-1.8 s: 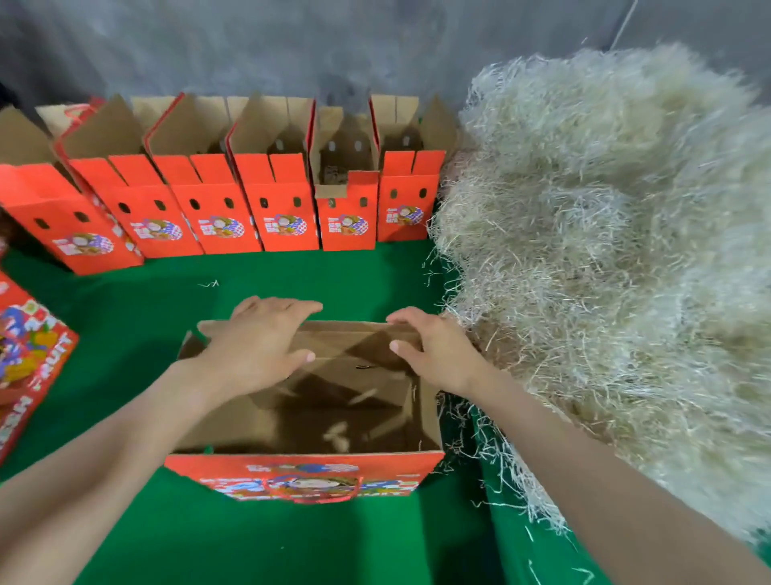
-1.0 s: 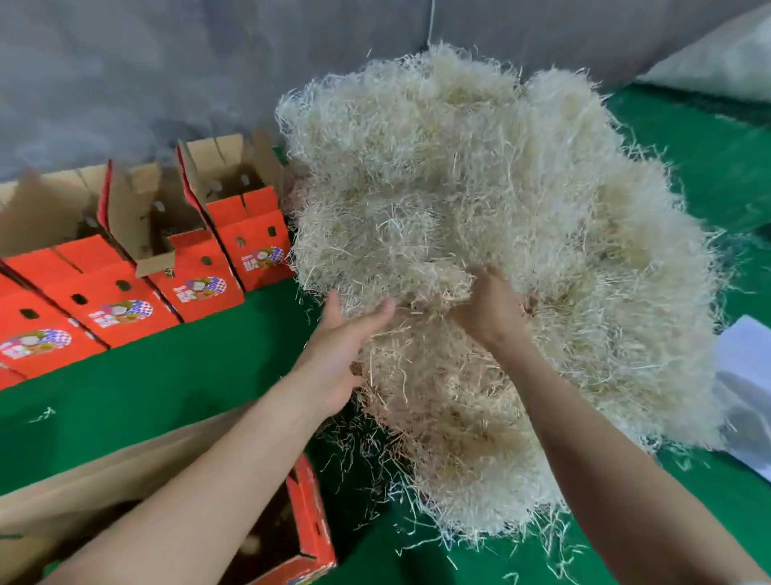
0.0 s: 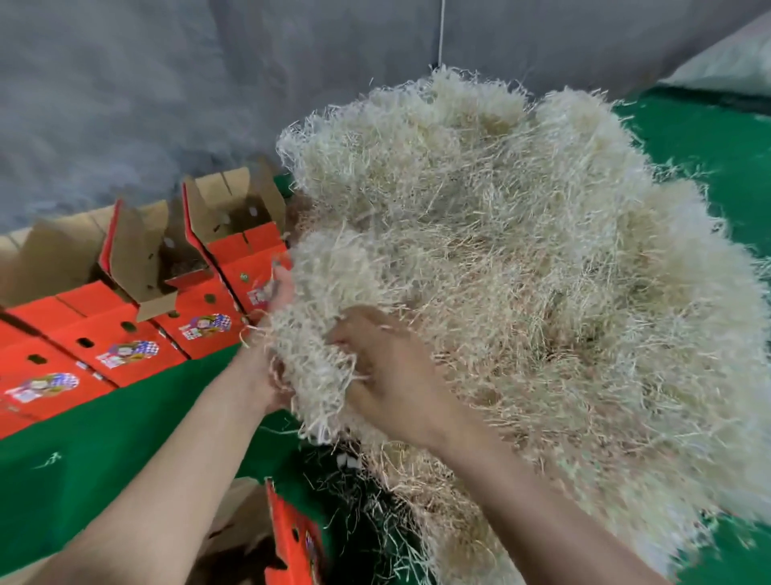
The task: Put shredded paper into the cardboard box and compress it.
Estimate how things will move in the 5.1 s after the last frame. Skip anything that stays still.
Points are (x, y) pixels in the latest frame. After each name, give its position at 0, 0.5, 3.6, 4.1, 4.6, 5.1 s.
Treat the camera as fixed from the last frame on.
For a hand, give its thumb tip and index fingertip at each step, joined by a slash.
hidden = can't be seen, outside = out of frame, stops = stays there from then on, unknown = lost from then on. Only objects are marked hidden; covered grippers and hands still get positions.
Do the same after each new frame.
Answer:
clump of shredded paper: (323, 332) (298, 347) (97, 215) (58, 382) outside outside
left hand: (306, 281)/(337, 304) (289, 289)/(284, 350) (104, 295)/(118, 271) unknown
right hand: (359, 376)/(325, 343) (370, 405)/(358, 284) (347, 343)/(343, 258) (19, 408)/outside outside outside

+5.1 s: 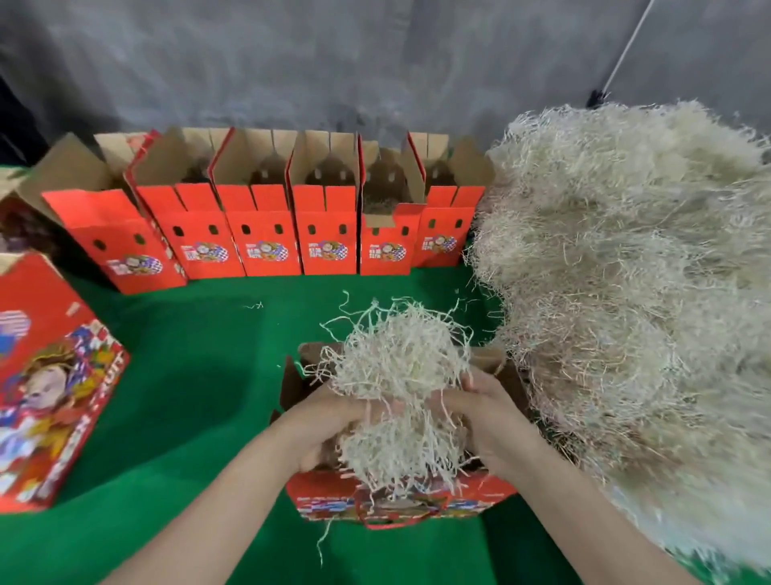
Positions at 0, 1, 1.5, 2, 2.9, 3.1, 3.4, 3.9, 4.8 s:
clump of shredded paper: (398, 396) (399, 401) (386, 383) (386, 391) (403, 405) (415, 401) (413, 407) (391, 405) (406, 404)
left hand: (411, 408)/(390, 391) (382, 409)/(375, 382) (339, 379)/(339, 380) (322, 384)/(323, 378) (396, 396)/(397, 364) (380, 407)/(375, 391) (410, 434)/(398, 385) (367, 416)/(368, 399) (364, 423)/(370, 398)
right hand: (421, 404)/(413, 370) (435, 405)/(428, 362) (455, 411)/(453, 359) (460, 404)/(465, 372) (408, 413)/(408, 373) (434, 392)/(459, 342) (431, 407)/(432, 360) (427, 409)/(425, 380) (439, 409)/(427, 368)

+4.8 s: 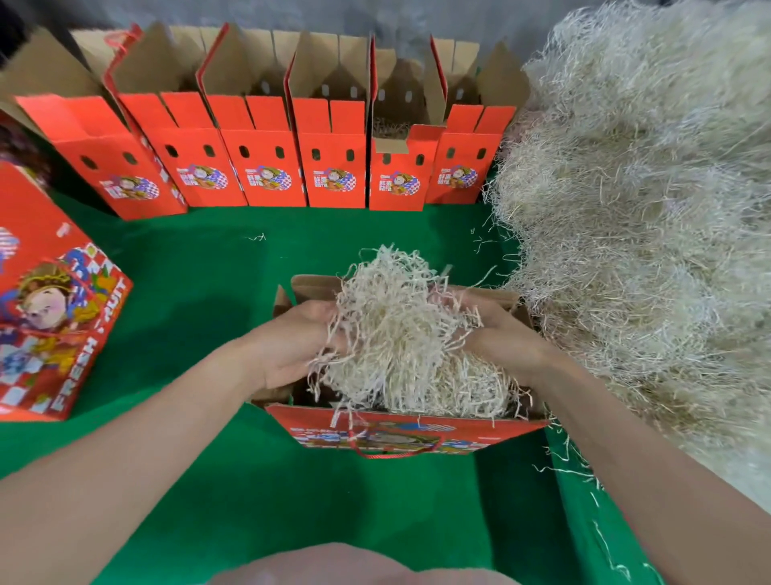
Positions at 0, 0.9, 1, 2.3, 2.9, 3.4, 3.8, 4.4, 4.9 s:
clump of shredded paper: (404, 344) (417, 338) (412, 345) (384, 383) (384, 401) (387, 400) (388, 418) stops
left hand: (357, 360)/(365, 335) (324, 332)/(349, 294) (379, 348)/(386, 327) (363, 354)/(354, 333) (340, 363)/(336, 361) (327, 408)/(326, 403) (361, 380)/(356, 388) (346, 381)/(356, 388) (377, 393)/(396, 385)
right hand: (439, 351)/(428, 307) (456, 297)/(475, 285) (432, 294)/(436, 298) (454, 366)/(457, 360) (426, 388)/(427, 368) (420, 407)/(403, 401) (421, 393)/(415, 398) (425, 392)/(415, 389) (424, 404)/(402, 383)

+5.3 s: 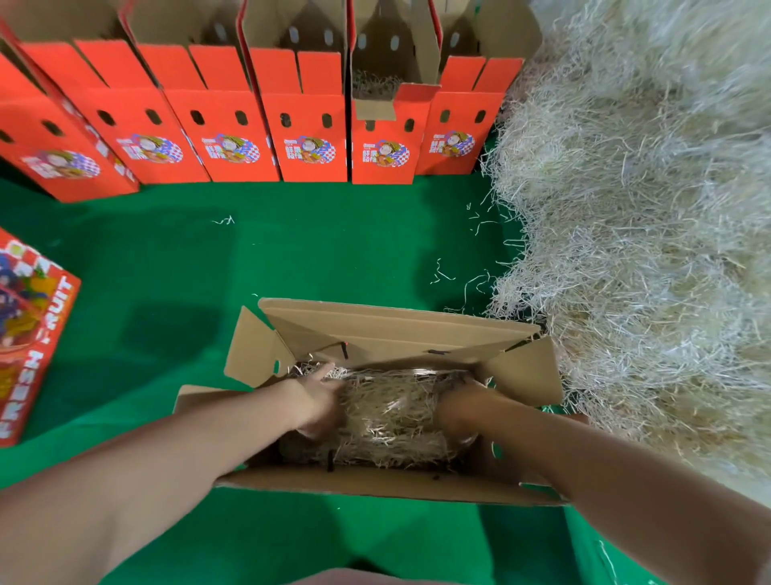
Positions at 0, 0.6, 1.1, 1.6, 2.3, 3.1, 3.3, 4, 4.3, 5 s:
red cardboard fruit box: (385, 406) (392, 395) (373, 326) (369, 267) (479, 187) (494, 178) (468, 176) stops
red cardboard fruit box: (29, 328) (29, 328) (29, 328) (29, 328) (29, 328) (29, 328) (29, 328) outside outside (365, 394)
clump of shredded paper: (385, 416) (488, 157) stops
right hand: (458, 427)/(446, 419) (450, 321)/(447, 282) (459, 277)/(484, 305) (419, 269)/(430, 282) (555, 173)/(592, 161) (495, 152)/(514, 139) (320, 137)/(324, 112) outside outside (392, 316)/(387, 304)

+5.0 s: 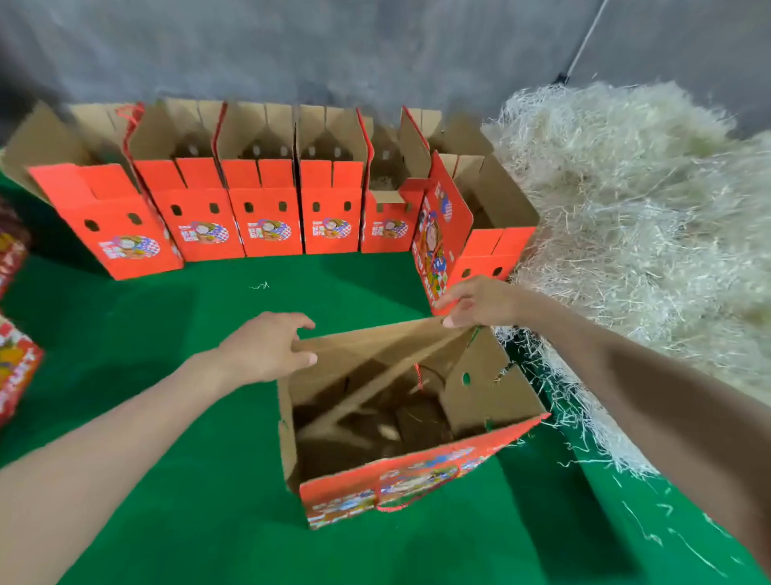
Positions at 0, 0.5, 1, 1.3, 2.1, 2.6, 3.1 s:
red cardboard fruit box: (404, 416) (395, 411) (396, 384) stops
clump of shredded paper: hidden hidden hidden (608, 281) (604, 234) (604, 200) (636, 171)
left hand: (317, 356)/(316, 321) (403, 324)/(407, 314) (528, 256)/(529, 245) (636, 281)/(584, 230) (596, 188)/(611, 182) (589, 135)/(593, 131) (635, 137)/(653, 137)
right hand: (442, 320)/(434, 316) (489, 321)/(499, 330) (616, 348)/(626, 267) (627, 302)/(620, 268) (674, 269)/(667, 249) (621, 321)/(619, 276) (615, 262)/(609, 234)

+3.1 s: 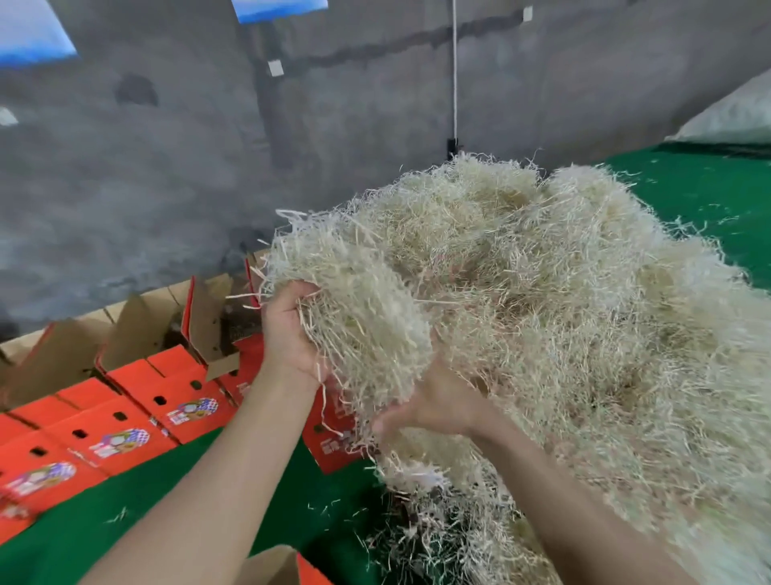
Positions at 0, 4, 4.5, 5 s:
clump of shredded paper: (352, 314) (373, 340) (208, 288) outside
left hand: (321, 286)/(326, 287) (343, 311)/(349, 326) (204, 311)/(156, 295) outside
right hand: (373, 428)/(387, 371) (437, 346)/(419, 342) (512, 365)/(503, 343) (185, 525)/(148, 524)

